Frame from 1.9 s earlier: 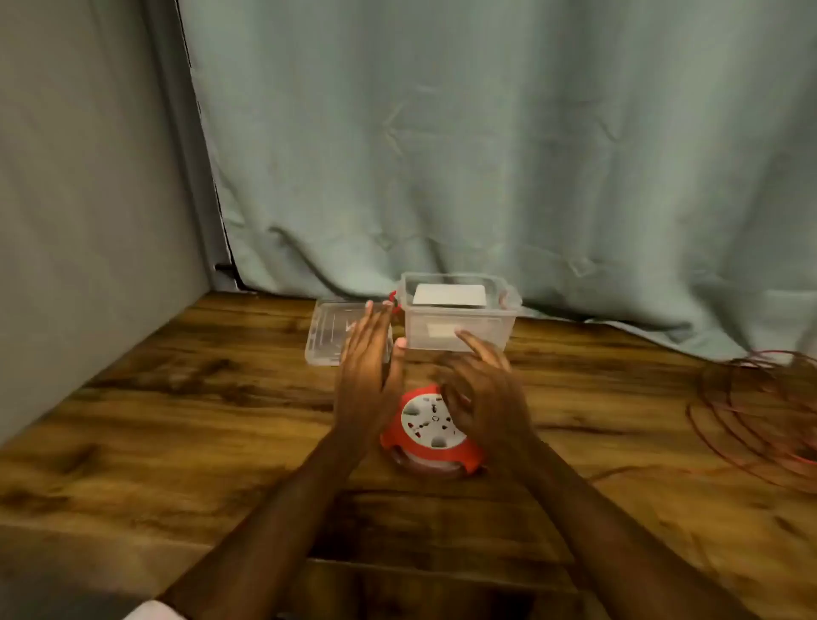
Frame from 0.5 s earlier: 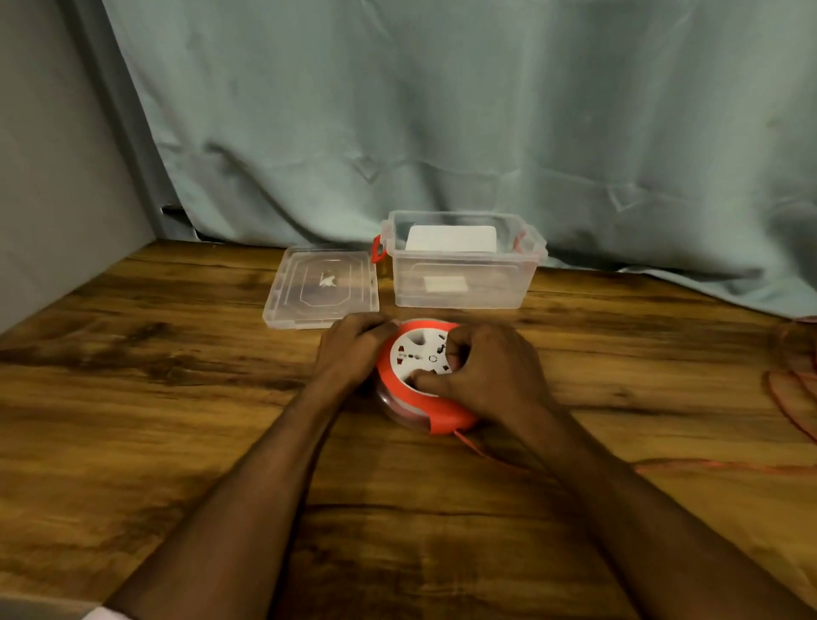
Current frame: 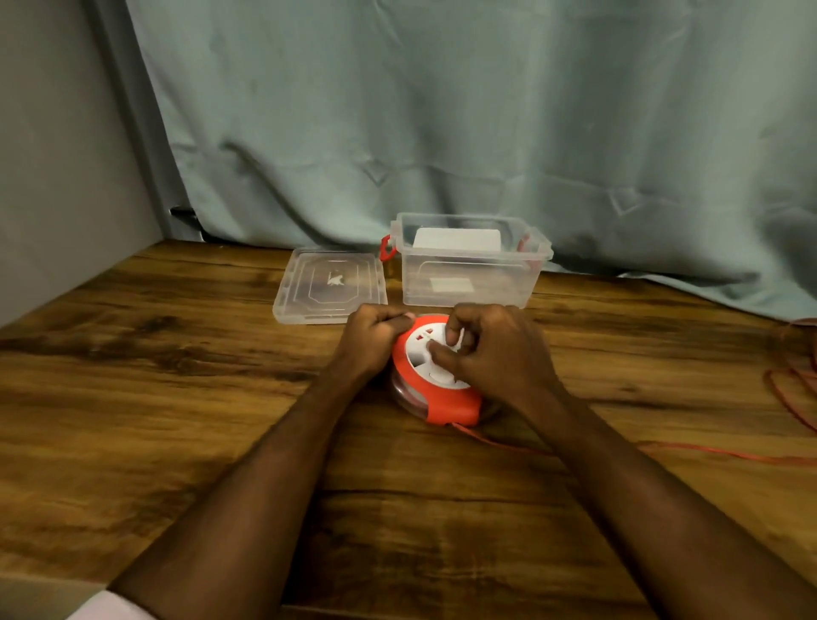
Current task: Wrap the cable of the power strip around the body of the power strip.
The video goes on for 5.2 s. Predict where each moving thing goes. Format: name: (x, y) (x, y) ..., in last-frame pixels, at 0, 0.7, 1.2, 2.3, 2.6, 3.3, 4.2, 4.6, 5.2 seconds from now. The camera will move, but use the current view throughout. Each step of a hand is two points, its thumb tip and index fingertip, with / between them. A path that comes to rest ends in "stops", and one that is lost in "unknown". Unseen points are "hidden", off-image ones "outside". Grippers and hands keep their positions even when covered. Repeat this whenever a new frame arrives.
round orange and white power strip reel with cable: (442, 362) (445, 364) (447, 368) (446, 372) stops
right hand: (428, 348)/(452, 348) (446, 378)/(470, 347) (445, 358)/(446, 336) (428, 373)/(481, 370) (471, 370)/(444, 329) (456, 394)/(471, 354) (474, 383)/(437, 309) (465, 396)/(448, 307) (437, 370)/(444, 339)

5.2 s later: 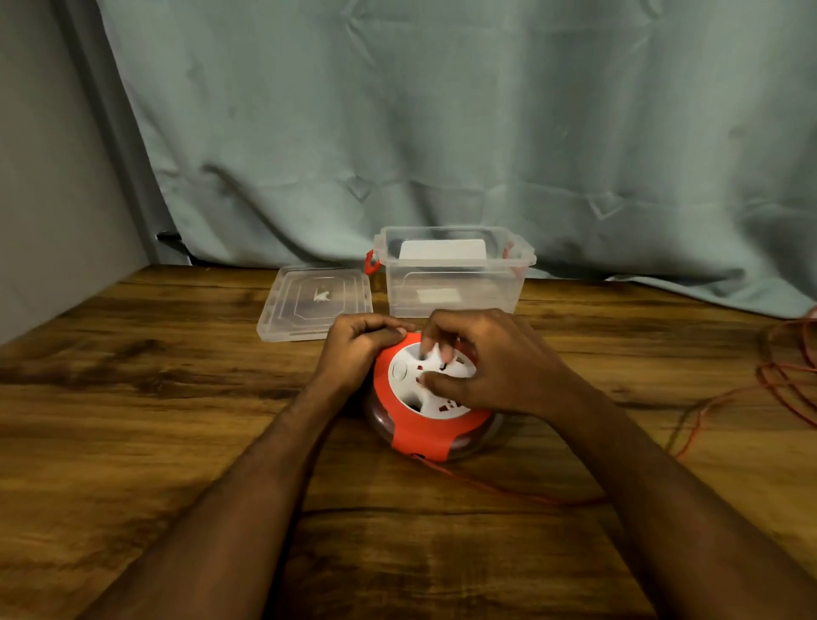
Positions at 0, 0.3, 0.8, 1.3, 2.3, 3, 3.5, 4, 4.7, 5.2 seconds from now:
right hand: (421, 379)/(427, 348) (461, 389)/(424, 328) (448, 406)/(434, 324) (410, 383)/(433, 351) (424, 412)/(439, 348) (452, 389)/(418, 313) (448, 409)/(423, 314) (411, 391)/(453, 370) (457, 402)/(426, 325) (416, 401)/(444, 364)

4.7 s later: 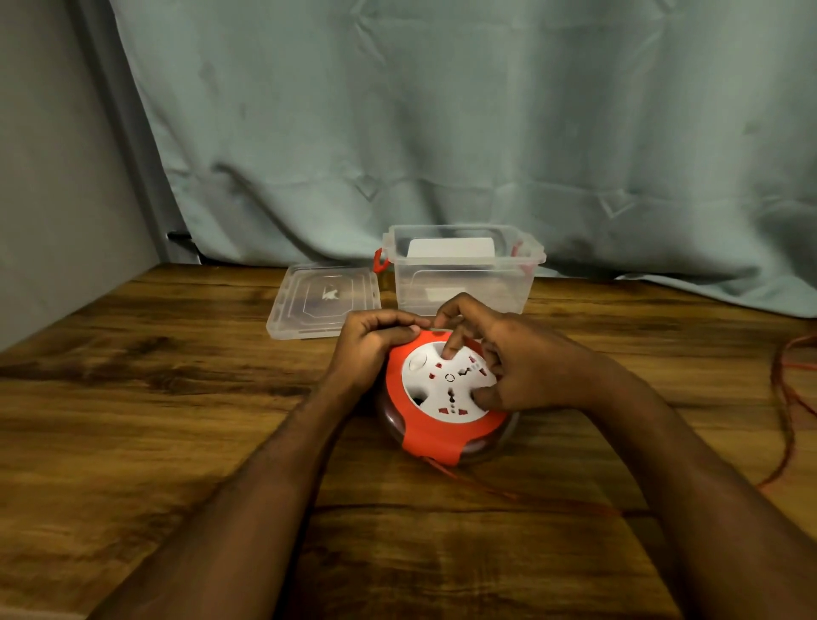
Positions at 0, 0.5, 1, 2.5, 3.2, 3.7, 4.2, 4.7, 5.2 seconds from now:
round orange and white power strip reel with cable: (448, 387) (448, 386) (449, 386) (449, 385) (454, 380) (454, 380) (471, 395) (466, 389) (462, 384)
left hand: (411, 333)/(425, 325) (410, 334)/(424, 326) (409, 333)/(424, 324) (411, 334)/(420, 307) (413, 332)/(434, 322) (411, 337)/(436, 324) (428, 337)/(446, 320) (425, 337)/(444, 323) (418, 335)/(436, 324)
right hand: (467, 399)/(436, 322) (426, 398)/(454, 362) (474, 390)/(431, 340) (470, 390)/(437, 347) (469, 395)/(471, 369) (452, 379)/(440, 354) (497, 392)/(440, 323) (473, 414)/(487, 372) (440, 384)/(478, 377)

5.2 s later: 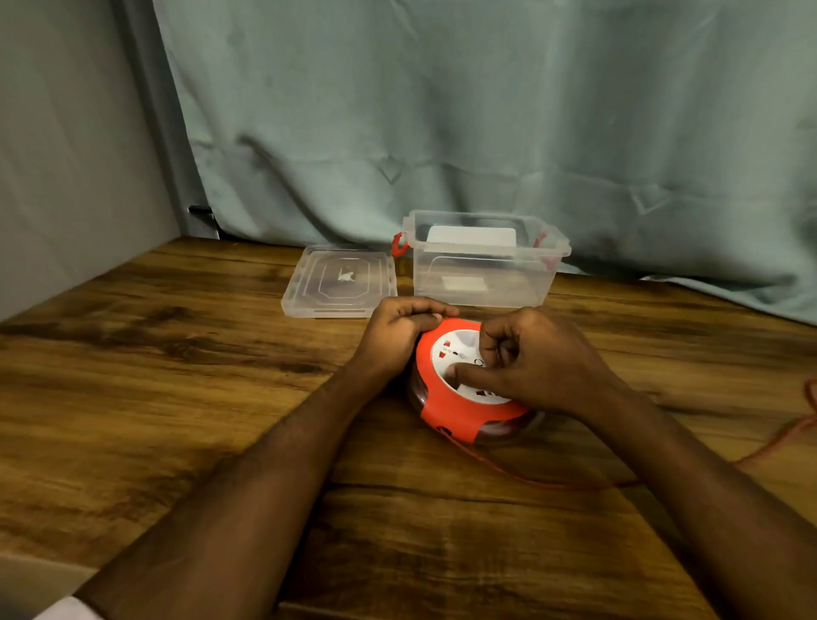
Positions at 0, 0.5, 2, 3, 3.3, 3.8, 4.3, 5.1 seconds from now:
right hand: (454, 371)/(494, 366) (505, 390)/(465, 303) (504, 387)/(454, 359) (442, 384)/(456, 341) (442, 376)/(461, 336) (510, 394)/(461, 391) (504, 402)/(435, 379) (468, 383)/(452, 338)

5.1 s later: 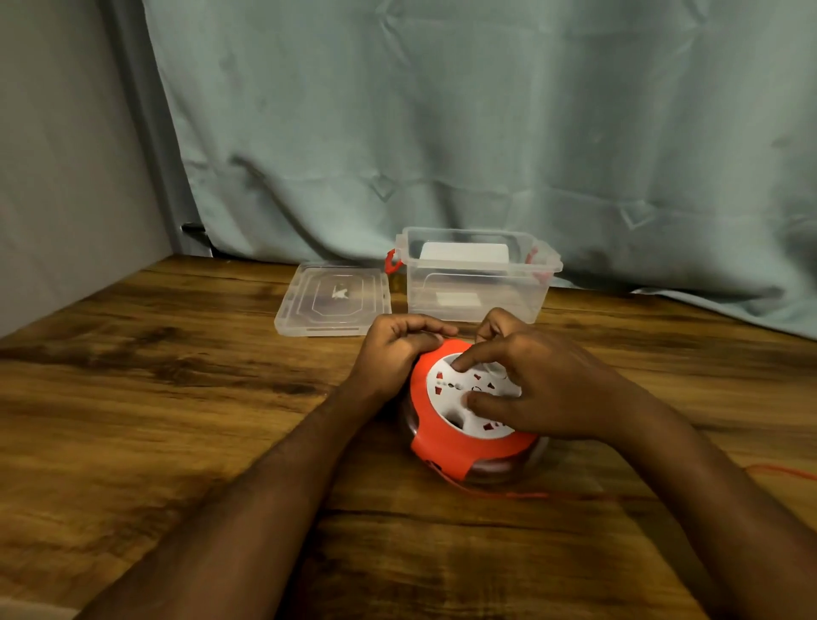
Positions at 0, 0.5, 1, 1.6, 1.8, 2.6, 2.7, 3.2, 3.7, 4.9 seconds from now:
right hand: (463, 403)/(447, 356) (505, 427)/(465, 369) (458, 421)/(515, 399) (503, 407)/(463, 370) (503, 422)/(458, 375) (468, 429)/(504, 396) (461, 422)/(517, 400) (475, 389)/(489, 377) (502, 412)/(462, 368) (452, 394)/(516, 399)

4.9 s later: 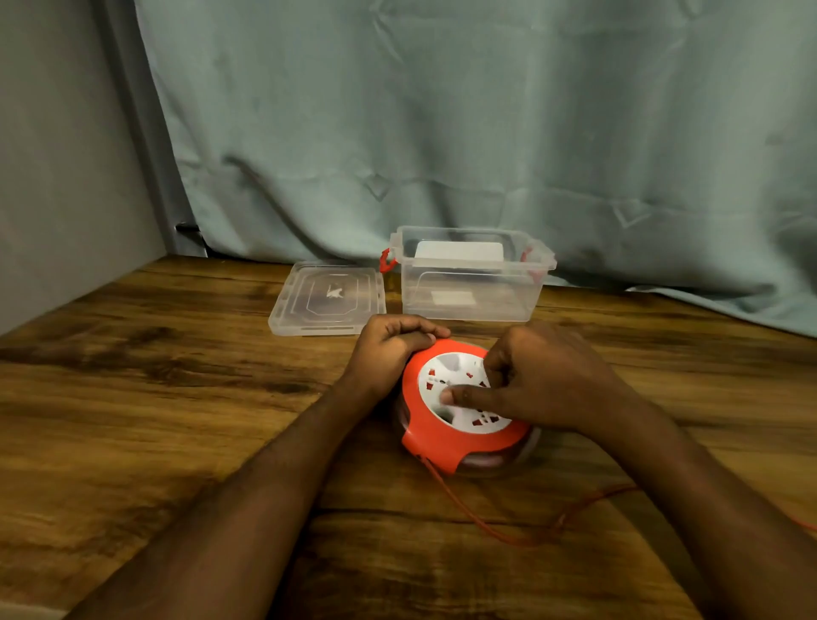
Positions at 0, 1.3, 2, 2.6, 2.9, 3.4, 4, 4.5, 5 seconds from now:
right hand: (445, 392)/(509, 396) (454, 419)/(505, 396) (466, 380)/(482, 376) (496, 409)/(452, 366) (487, 432)/(473, 377) (443, 412)/(514, 401) (493, 406)/(454, 355) (482, 427)/(476, 369) (447, 420)/(511, 395)

